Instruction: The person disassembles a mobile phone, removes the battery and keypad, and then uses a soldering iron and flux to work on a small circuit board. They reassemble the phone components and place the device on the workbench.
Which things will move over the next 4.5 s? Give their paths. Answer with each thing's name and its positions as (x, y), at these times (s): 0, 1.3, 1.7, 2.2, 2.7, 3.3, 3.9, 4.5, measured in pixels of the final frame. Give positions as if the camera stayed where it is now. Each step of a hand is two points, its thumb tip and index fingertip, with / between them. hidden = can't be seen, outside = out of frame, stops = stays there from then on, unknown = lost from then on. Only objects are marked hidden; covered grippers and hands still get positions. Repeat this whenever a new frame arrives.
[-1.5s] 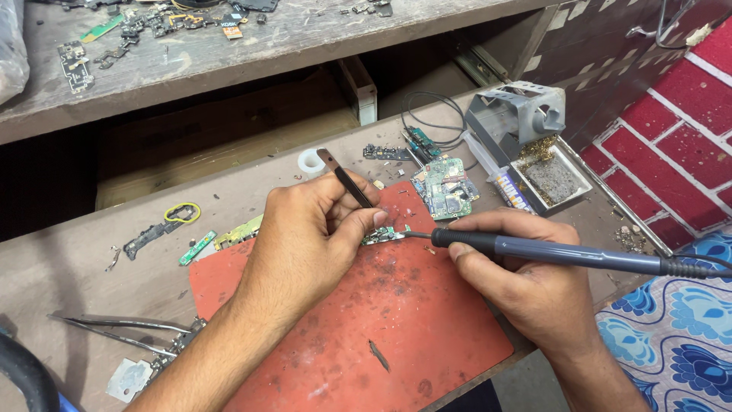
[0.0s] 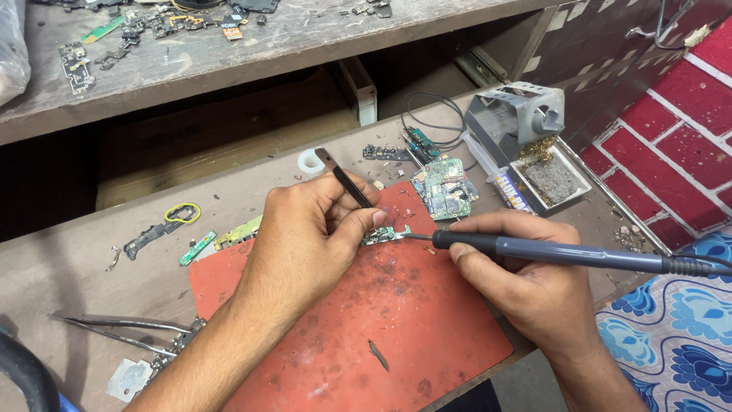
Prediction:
blue-grey soldering iron: (549, 252) (547, 251) (548, 249) (546, 248) (537, 247) stops

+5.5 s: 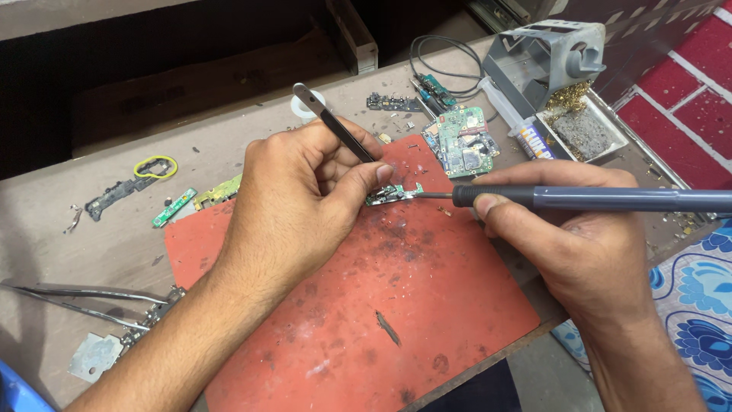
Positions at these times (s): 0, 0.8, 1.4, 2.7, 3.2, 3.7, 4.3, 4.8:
right hand: (488, 204)/(480, 187) (488, 202)/(479, 185) (486, 202)/(477, 186) (488, 192)/(482, 172) (483, 201)/(474, 182) stops

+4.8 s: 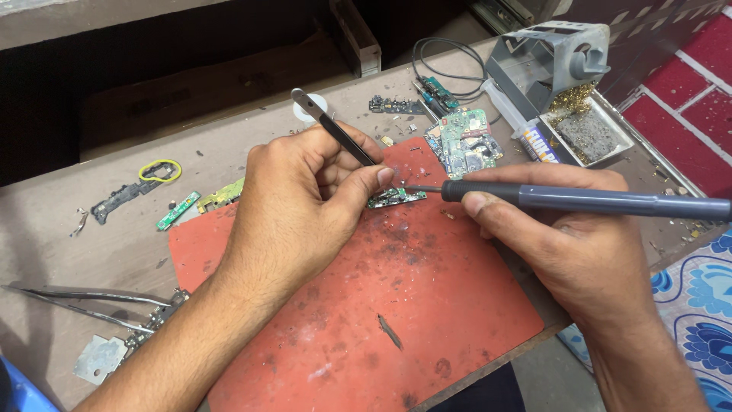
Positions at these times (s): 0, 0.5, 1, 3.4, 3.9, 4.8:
blue-grey soldering iron: (567, 198) (578, 193) (589, 187) (643, 182) (638, 186) (631, 186)
black metal tweezers: (339, 134) (338, 135) (330, 81) (375, 178) stops
flux syringe with blue label: (520, 127) (520, 127) (520, 127) outside (458, 62) (404, 66)
left hand: (383, 172)/(375, 174) (380, 172)/(374, 170) (351, 136)/(343, 61) outside outside (413, 94)/outside
right hand: (477, 203)/(473, 182) (490, 192)/(481, 176) (506, 182)/(493, 165) (557, 168)/(542, 169) (555, 171)/(539, 173) (546, 175)/(533, 177)

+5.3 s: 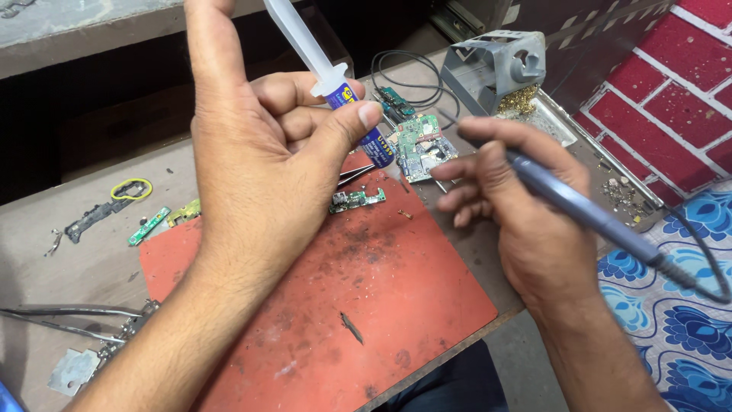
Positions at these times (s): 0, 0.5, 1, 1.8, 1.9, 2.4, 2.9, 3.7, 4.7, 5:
blue-grey soldering iron: (560, 195) (559, 188) (559, 183) (536, 198) stops
flux syringe with blue label: (332, 82) (314, 75) (310, 83) (315, 98) (314, 98) (314, 100) (322, 107) (323, 109) (325, 108) (313, 95)
left hand: (356, 104)/outside (347, 87)/outside (334, 102)/outside (336, 122)/outside (339, 120)/outside (337, 122)/outside (341, 123)/outside (339, 125)/outside (340, 120)/outside (324, 117)/outside
right hand: (487, 150)/(466, 132) (479, 156)/(486, 131) (505, 131)/(505, 88) (444, 194)/(433, 161) (445, 182)/(429, 162) (440, 182)/(436, 164) stops

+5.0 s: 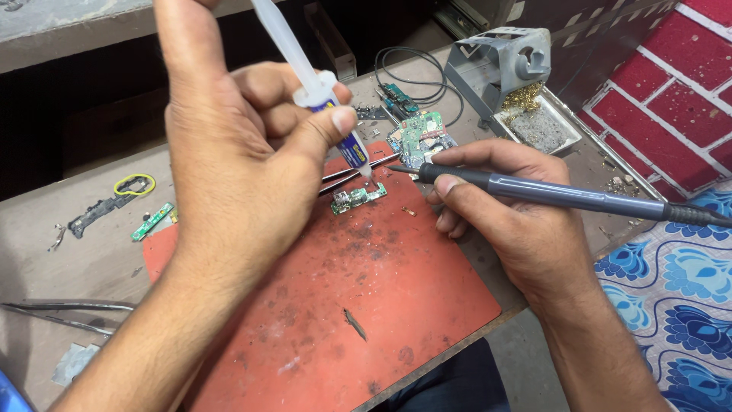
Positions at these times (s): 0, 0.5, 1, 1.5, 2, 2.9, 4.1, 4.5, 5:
flux syringe with blue label: (317, 90) (298, 92) (300, 112) (298, 114) (301, 108) (306, 112) (307, 114) (306, 113) (317, 115)
left hand: (327, 112)/outside (307, 107)/outside (302, 131)/outside (298, 128)/outside (304, 125)/outside (312, 126)/outside (309, 125)/outside (309, 129)/outside (323, 127)/outside

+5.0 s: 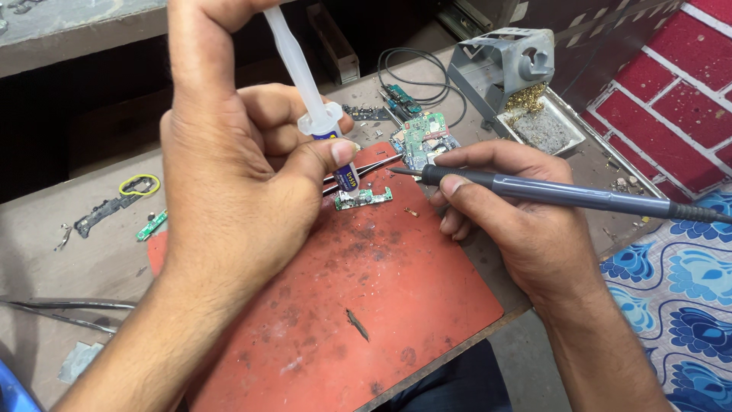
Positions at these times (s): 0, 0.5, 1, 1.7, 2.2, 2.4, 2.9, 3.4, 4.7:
flux syringe with blue label: (320, 119) (323, 119) (318, 120) (318, 113) (313, 113) (317, 112) (316, 113) (320, 102) (354, 138)
left hand: (326, 131)/outside (328, 133)/outside (323, 133)/(260, 0) (323, 127)/outside (322, 121)/outside (323, 127)/outside (322, 122)/outside (328, 122)/outside (324, 186)/(330, 168)

